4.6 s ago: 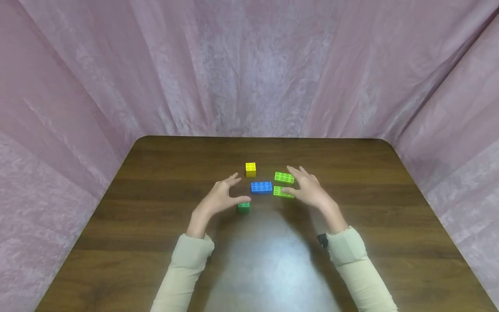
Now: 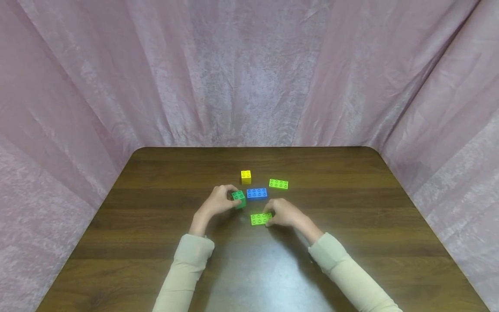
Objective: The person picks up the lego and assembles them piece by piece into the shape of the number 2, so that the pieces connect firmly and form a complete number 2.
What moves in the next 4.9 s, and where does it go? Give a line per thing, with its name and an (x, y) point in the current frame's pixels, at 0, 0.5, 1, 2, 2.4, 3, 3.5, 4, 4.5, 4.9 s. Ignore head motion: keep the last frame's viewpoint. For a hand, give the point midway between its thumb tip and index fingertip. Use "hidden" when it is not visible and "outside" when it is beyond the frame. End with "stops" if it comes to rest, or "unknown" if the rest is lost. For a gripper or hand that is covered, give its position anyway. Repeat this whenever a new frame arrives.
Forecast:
dark green square lego brick: (239, 198) (243, 200) (250, 206) (255, 209) (256, 211) stops
left hand: (238, 197) (242, 200) (249, 205) (255, 208) (256, 210) (257, 211) (258, 212) (258, 212) (257, 213) (255, 215)

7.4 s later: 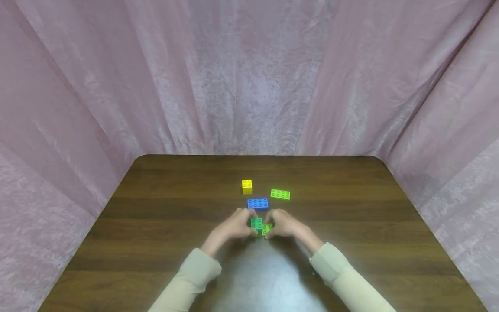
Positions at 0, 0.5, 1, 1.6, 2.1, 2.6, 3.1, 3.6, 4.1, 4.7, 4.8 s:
blue rectangular lego brick: (257, 204) (257, 204) (257, 204) (257, 204) (257, 204) (259, 204) (258, 204) (259, 204) (261, 202) (262, 216) (262, 218)
left hand: (256, 228) (256, 228) (255, 228) (256, 227) (256, 206) (253, 202) (251, 204) (253, 203) (254, 202) (254, 214) (254, 216)

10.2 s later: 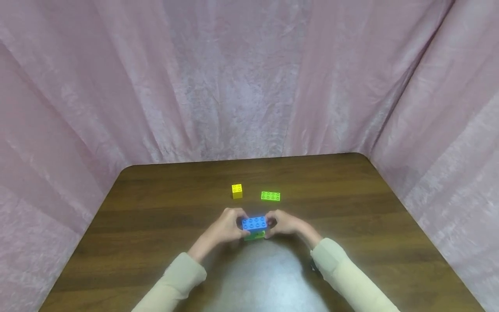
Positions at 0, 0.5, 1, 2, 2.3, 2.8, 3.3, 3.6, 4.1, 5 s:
right hand: (262, 232) (261, 232) (261, 232) (262, 230) (265, 225) (263, 211) (254, 195) (248, 189) (241, 185) (235, 189)

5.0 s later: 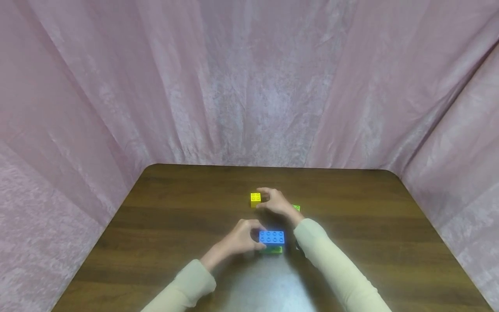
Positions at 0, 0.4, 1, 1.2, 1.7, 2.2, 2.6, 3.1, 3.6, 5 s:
yellow square lego brick: (256, 199) (256, 200) (259, 195) (260, 193) (264, 192) (265, 196) (273, 210) (279, 221) (280, 228) (280, 231)
right hand: (255, 197) (255, 198) (258, 192) (260, 191) (264, 191) (265, 195) (272, 208) (279, 219) (279, 225) (277, 228)

